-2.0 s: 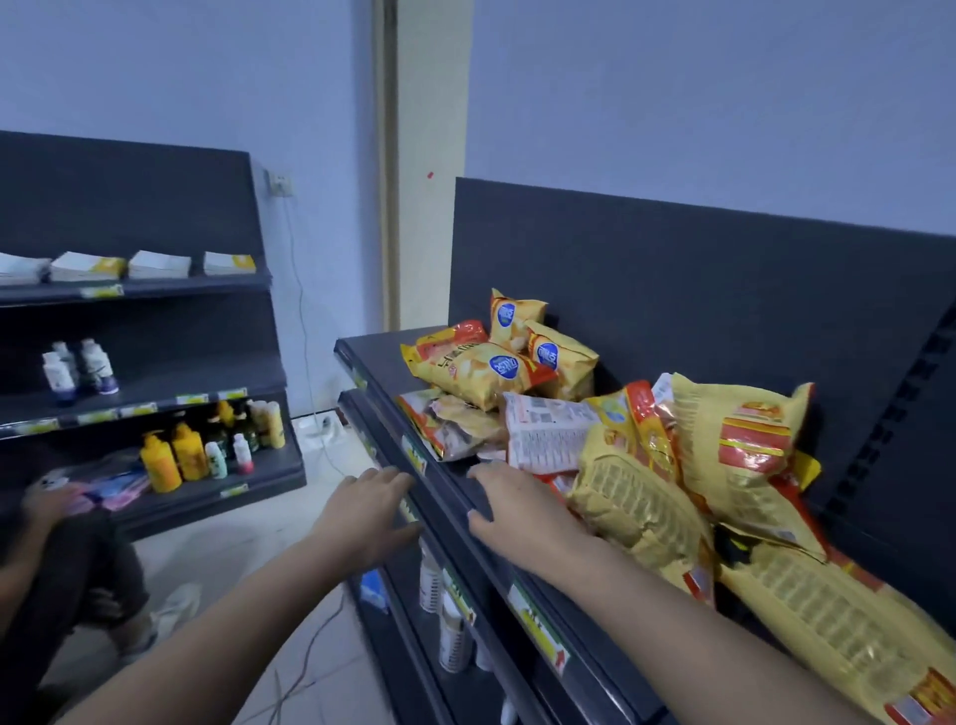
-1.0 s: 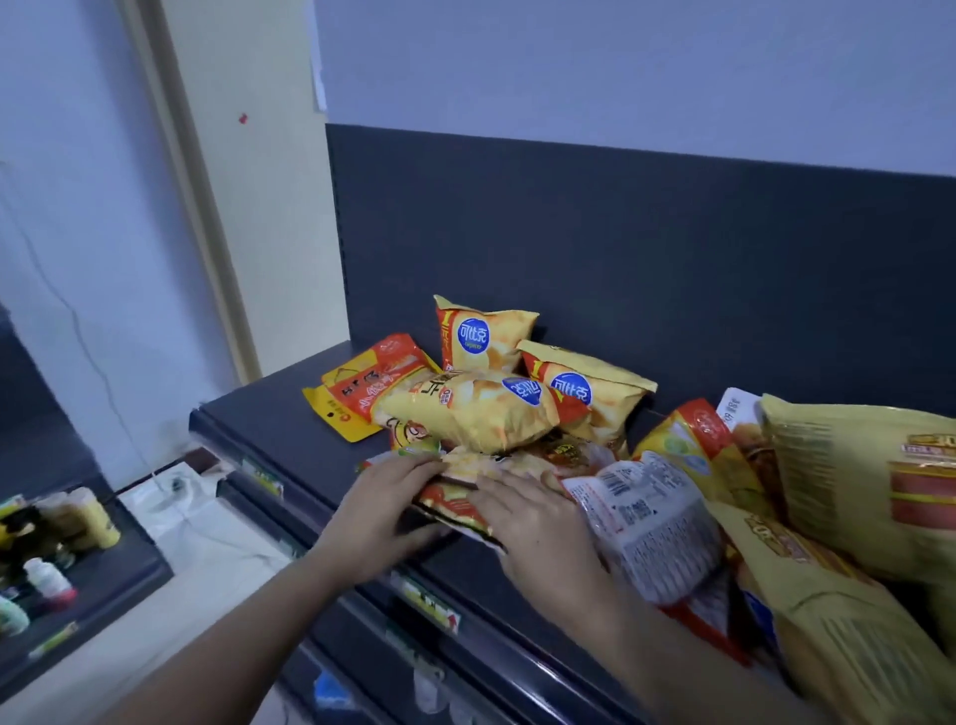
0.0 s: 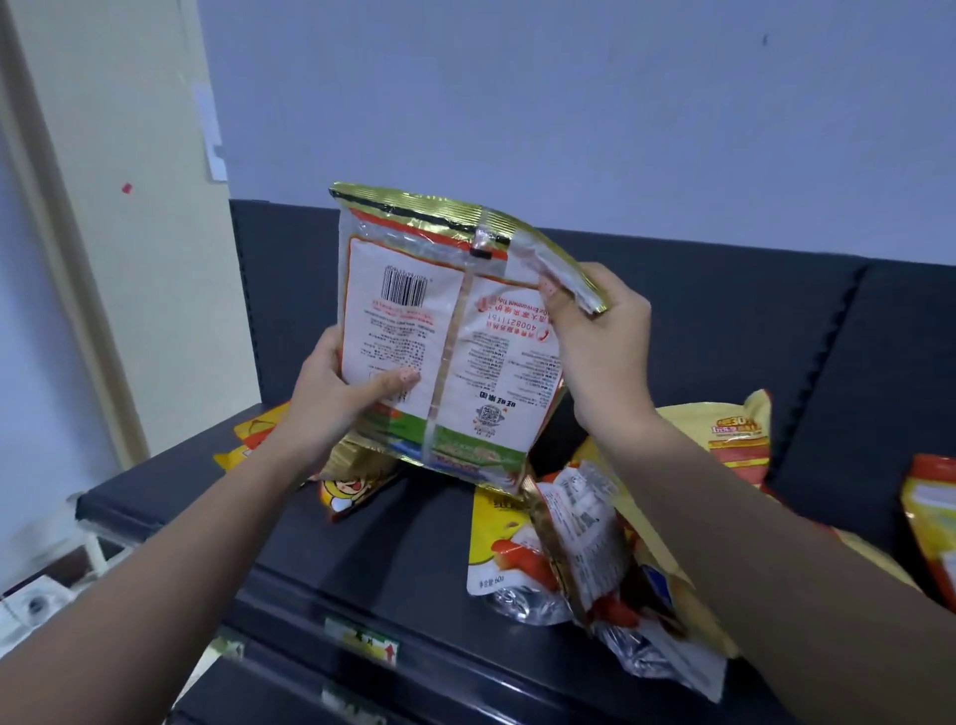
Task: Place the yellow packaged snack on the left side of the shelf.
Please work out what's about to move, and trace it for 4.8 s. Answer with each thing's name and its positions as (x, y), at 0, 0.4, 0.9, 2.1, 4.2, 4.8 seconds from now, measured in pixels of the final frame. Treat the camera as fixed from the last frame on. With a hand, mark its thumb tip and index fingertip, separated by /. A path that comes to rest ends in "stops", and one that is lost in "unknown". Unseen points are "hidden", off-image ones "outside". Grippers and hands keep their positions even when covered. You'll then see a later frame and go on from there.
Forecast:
large white rice cracker bag with gold edges: (448, 341) (457, 288) (535, 385) outside outside outside
left hand: (418, 380)/(385, 334) (424, 344)/(389, 294) (493, 395)/(479, 364) outside outside outside
right hand: (544, 280)/(537, 278) (564, 237)/(557, 225) (708, 350)/(642, 354) outside outside outside

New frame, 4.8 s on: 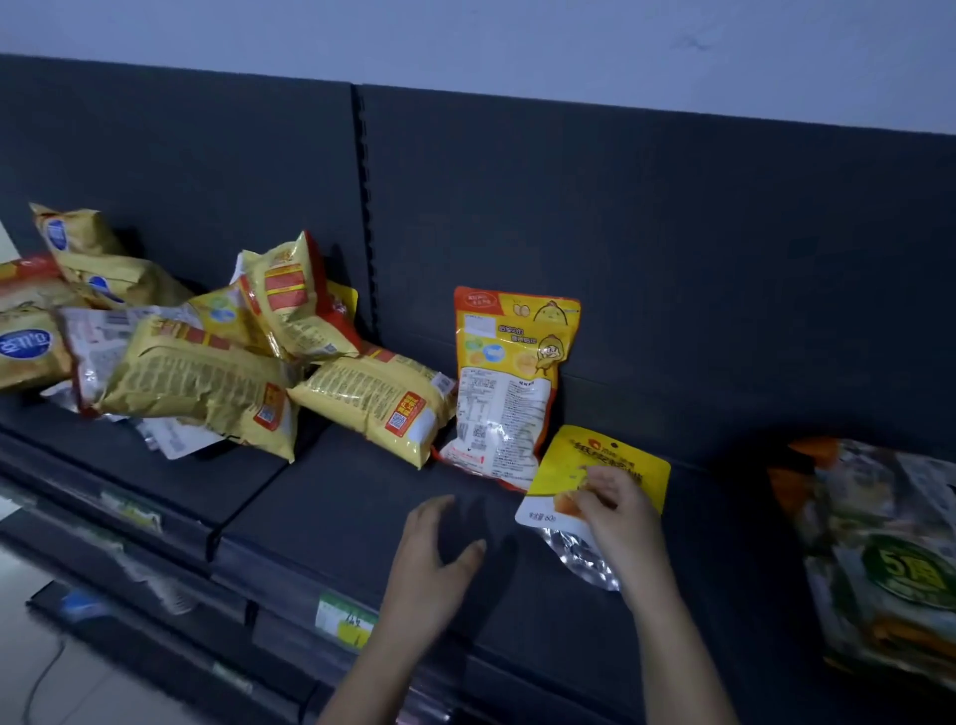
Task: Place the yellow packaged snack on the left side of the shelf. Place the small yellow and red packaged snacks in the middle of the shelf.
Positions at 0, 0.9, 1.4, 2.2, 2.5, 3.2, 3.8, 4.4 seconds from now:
red and yellow snack pouch: (508, 386) (536, 331) (656, 437) (708, 549) (714, 534) stops
yellow and white walnut pouch: (593, 501) (566, 464) (566, 464) (566, 464) (510, 468) (455, 454) stops
left hand: (481, 538)/(460, 491) (465, 398)/(450, 355) (698, 484)/(675, 456) (696, 548)/(661, 501) (575, 535)/(550, 523) (406, 445)/(406, 421) (1, 456)/(14, 451) outside
right hand: (580, 492)/(580, 472) (476, 393)/(515, 369) (710, 460)/(689, 435) (694, 555)/(700, 546) (609, 518)/(604, 495) (478, 445)/(472, 442) (27, 516)/(20, 539) (77, 361)/(49, 379)

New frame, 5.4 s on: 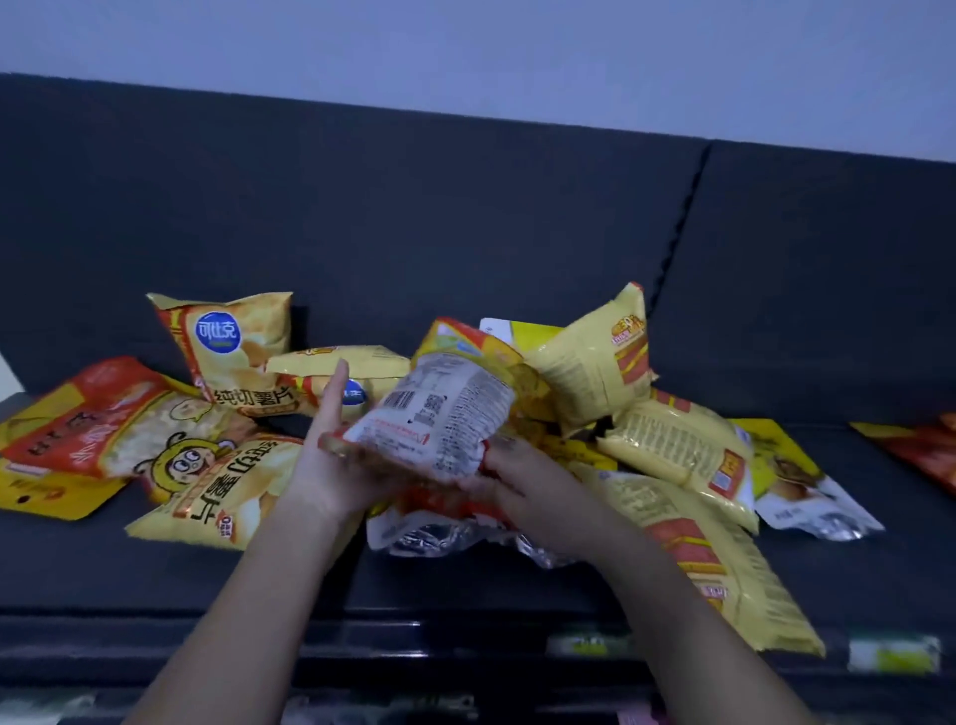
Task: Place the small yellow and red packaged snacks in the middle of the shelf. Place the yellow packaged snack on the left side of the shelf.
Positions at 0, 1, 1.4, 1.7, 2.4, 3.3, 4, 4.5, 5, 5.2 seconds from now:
red and yellow snack pouch: (445, 401) (726, 416) outside outside outside outside stops
red and yellow snack pouch: hidden (453, 464) (453, 464) (453, 464) (453, 464) (453, 464) (453, 464) (453, 464) (460, 465) (478, 465)
yellow potato chip bag: (710, 565) (710, 565) (710, 565) (710, 565) (710, 565) (710, 565) (662, 527) (581, 464) (610, 473) (610, 473)
left hand: (353, 356)/(439, 390) (780, 391)/(750, 393) outside outside outside/(931, 437) (881, 507)/(901, 498) (704, 600)/(650, 521) (587, 460)/(516, 424) (474, 457)/(431, 483) (483, 454)/(452, 473)
right hand: (458, 468)/(451, 465) (950, 534)/(918, 490) outside outside outside outside/(931, 527) (742, 571)/(707, 511) (646, 507)/(625, 453) (551, 535)/(528, 535) (529, 547)/(530, 522)

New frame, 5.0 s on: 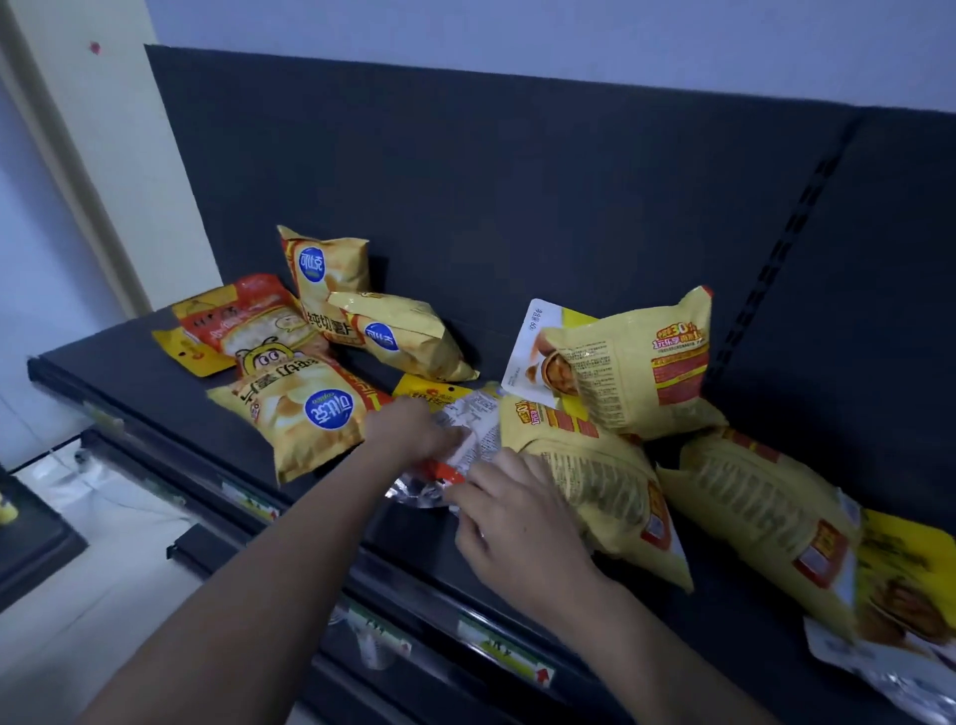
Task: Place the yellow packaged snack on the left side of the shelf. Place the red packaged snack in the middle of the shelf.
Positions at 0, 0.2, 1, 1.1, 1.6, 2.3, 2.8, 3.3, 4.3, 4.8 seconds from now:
red and yellow snack pouch: (466, 433) (470, 436) (442, 336) (458, 336) (878, 326) outside outside outside hidden hidden
left hand: (469, 427)/(422, 436) (475, 426)/(437, 432) (400, 327)/(403, 326) (405, 324)/(412, 320) (888, 502)/(796, 395) outside outside outside (502, 672)/(510, 625) (228, 532)/(234, 506)
right hand: (463, 513)/(451, 506) (467, 524)/(477, 502) (434, 357)/(437, 355) (449, 358)/(450, 353) (830, 439)/(898, 429) outside outside outside (591, 669)/(563, 594) (342, 469)/(335, 444)

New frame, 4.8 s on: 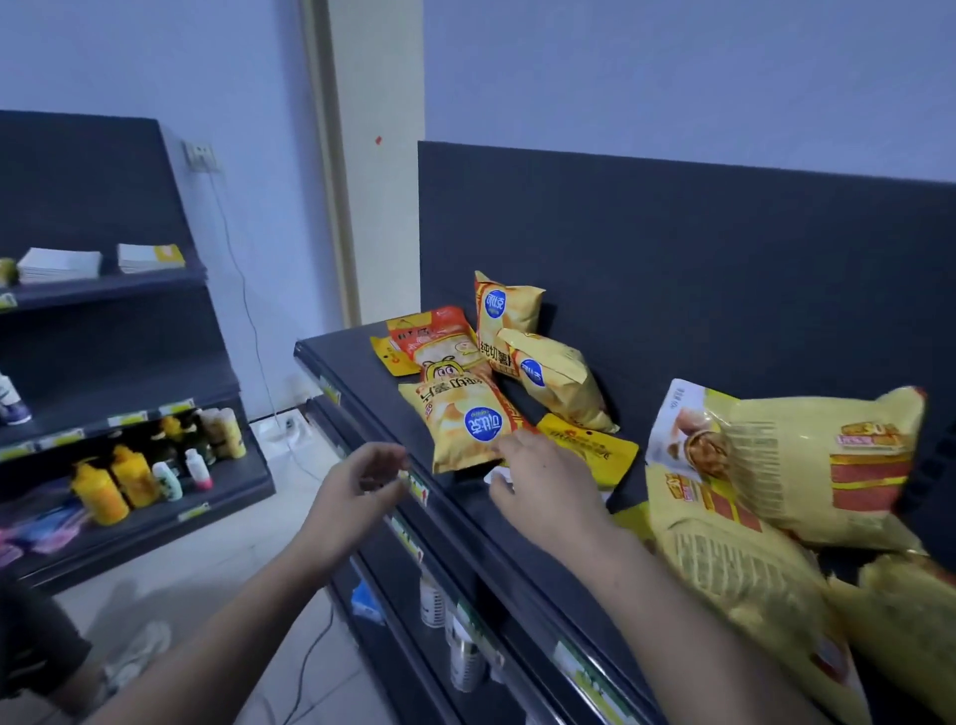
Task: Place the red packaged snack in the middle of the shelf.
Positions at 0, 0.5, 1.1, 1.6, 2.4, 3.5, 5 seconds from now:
red and yellow snack pouch: (439, 344) (439, 344) (438, 343) (426, 285) (669, 300) hidden hidden
left hand: (404, 481)/(414, 463) (408, 366)/(403, 366) (444, 348)/(436, 350) (413, 295)/(410, 289) (660, 310)/(661, 300) unknown
right hand: (493, 458)/(490, 439) (434, 357)/(441, 349) (460, 358)/(469, 356) (422, 312)/(437, 309) (663, 330)/(704, 345) unknown

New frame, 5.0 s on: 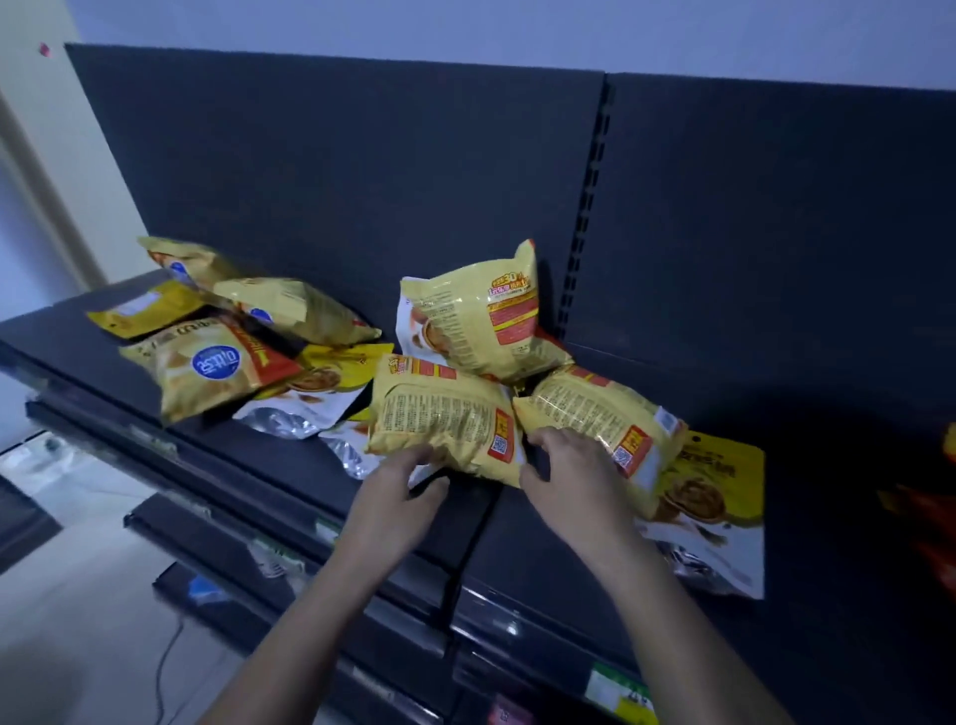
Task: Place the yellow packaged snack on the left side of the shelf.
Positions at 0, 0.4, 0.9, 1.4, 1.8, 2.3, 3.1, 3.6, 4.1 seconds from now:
yellow and white walnut pouch: (705, 508) (705, 508) (705, 508) (705, 508) (705, 508) (663, 491) (631, 443) (383, 328) (304, 346)
yellow potato chip bag: (605, 426) (586, 419) (584, 409) (745, 373) (877, 535) (874, 547) (874, 547) hidden hidden
left hand: (447, 466)/(440, 436) (589, 465)/(579, 450) (609, 432)/(602, 429) (718, 440)/(715, 371) (846, 572)/(849, 483) (731, 531)/(698, 467) (601, 445)/(600, 374) (369, 347)/(348, 290) (319, 368)/(309, 339)
right hand: (522, 455)/(527, 432) (594, 462)/(613, 411) (614, 464)/(633, 390) (795, 429)/(826, 396) outside (768, 506)/(768, 505) (650, 466)/(652, 455) (436, 324)/(453, 293) (343, 370)/(368, 355)

